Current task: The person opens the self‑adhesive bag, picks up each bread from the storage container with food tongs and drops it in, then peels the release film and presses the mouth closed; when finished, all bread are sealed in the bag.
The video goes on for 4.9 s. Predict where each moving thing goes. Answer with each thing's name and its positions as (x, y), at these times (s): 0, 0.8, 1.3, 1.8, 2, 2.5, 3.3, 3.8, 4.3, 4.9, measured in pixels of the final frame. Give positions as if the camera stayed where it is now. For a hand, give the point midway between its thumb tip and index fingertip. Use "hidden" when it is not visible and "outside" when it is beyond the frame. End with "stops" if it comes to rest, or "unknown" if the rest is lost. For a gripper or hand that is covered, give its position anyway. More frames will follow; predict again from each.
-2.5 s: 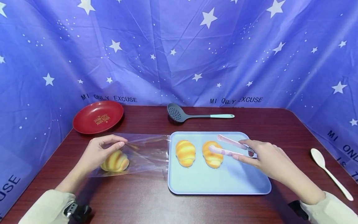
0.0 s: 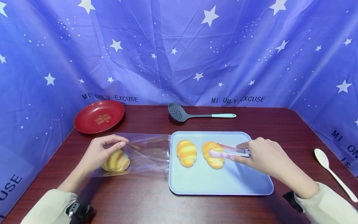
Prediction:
pink food tongs: (233, 154) (232, 147) (221, 140) (203, 138) (196, 139) (181, 141) (167, 140) (158, 141) (153, 141) (155, 141)
yellow striped croissant bread: (214, 155) (209, 150) (196, 144) (179, 144) (174, 146) (160, 150) (147, 149) (139, 149) stops
right hand: (237, 155) (238, 148) (227, 139) (207, 138) (200, 139) (184, 142) (168, 140) (158, 142) stops

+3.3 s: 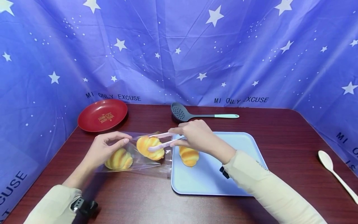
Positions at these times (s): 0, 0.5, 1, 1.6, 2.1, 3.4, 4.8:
pink food tongs: (171, 139) (161, 141) (156, 141) (158, 140) (158, 141) (152, 136) (154, 141)
yellow striped croissant bread: (150, 148) (142, 148) (139, 147) (140, 146) (140, 148) (136, 142) (135, 142)
right hand: (172, 140) (162, 141) (162, 142) (163, 141) (163, 143) (155, 138) (159, 143)

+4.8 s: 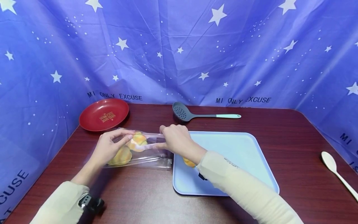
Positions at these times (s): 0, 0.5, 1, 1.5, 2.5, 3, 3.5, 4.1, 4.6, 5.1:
pink food tongs: (156, 141) (171, 138) (197, 135) (210, 141) (209, 154) (210, 153) (212, 152) (210, 145) (195, 139) (190, 138)
yellow striped croissant bread: (189, 162) (189, 162) (189, 162) (189, 162) (189, 162) (194, 154) (193, 153) (186, 147) (171, 146) (167, 147)
right hand: (160, 143) (172, 139) (199, 137) (214, 143) (214, 160) (215, 157) (216, 154) (213, 145) (197, 139) (192, 139)

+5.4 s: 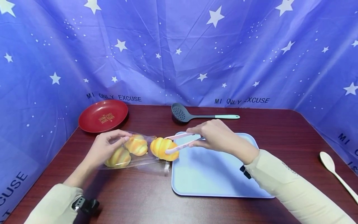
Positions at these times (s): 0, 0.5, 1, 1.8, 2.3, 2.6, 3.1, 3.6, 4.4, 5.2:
pink food tongs: (187, 141) (184, 140) (180, 144) (175, 144) (167, 144) (166, 144) (163, 143) (160, 150) (161, 151) (187, 141)
clear plastic bag: (132, 152) (132, 154) (131, 154) (130, 154) (127, 154) (127, 154) (129, 155) stops
yellow striped croissant bread: (164, 149) (161, 149) (158, 153) (151, 152) (144, 153) (142, 152) (139, 149) (137, 159) (136, 161) (142, 160)
left hand: (132, 138) (134, 141) (135, 140) (135, 140) (134, 141) (134, 140) (134, 139) (135, 144) (135, 146) (134, 141)
right hand: (190, 140) (188, 140) (184, 144) (178, 144) (170, 143) (169, 143) (166, 143) (165, 150) (164, 152) (192, 142)

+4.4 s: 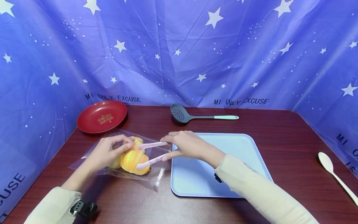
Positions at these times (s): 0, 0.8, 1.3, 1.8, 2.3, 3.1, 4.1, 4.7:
pink food tongs: (160, 152) (186, 142) (220, 131) (246, 127) (273, 129) (289, 153) (286, 160) (287, 162)
left hand: (134, 147) (133, 142) (134, 141) (133, 139) (132, 140) (133, 143) stops
right hand: (163, 152) (191, 142) (224, 136) (253, 135) (279, 135) (296, 155) (293, 154) (247, 145)

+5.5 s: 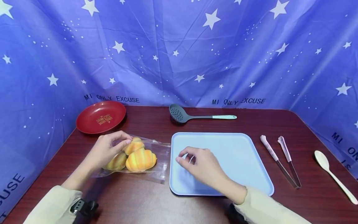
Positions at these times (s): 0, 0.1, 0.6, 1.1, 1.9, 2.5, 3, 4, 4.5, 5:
clear plastic bag: (130, 158) (130, 158) (130, 158) (130, 158) (130, 158) (135, 160) (134, 154) (144, 134) (139, 128) (136, 131)
yellow striped croissant bread: (115, 162) (115, 162) (115, 162) (115, 162) (115, 162) (119, 160) (121, 159) (145, 154) (149, 145) (144, 150)
yellow striped croissant bread: (135, 146) (135, 146) (135, 146) (135, 146) (135, 146) (135, 146) (135, 145) (131, 137) (127, 139) (123, 144)
yellow striped croissant bread: (141, 160) (141, 160) (141, 160) (141, 160) (141, 160) (141, 160) (145, 159) (153, 132) (145, 130) (142, 136)
left hand: (133, 142) (133, 143) (133, 143) (134, 144) (149, 132) (157, 141) (152, 135) (125, 110) (107, 117) (105, 124)
right hand: (180, 161) (175, 163) (159, 174) (153, 182) (149, 179) (149, 183) (155, 175) (173, 129) (168, 110) (163, 116)

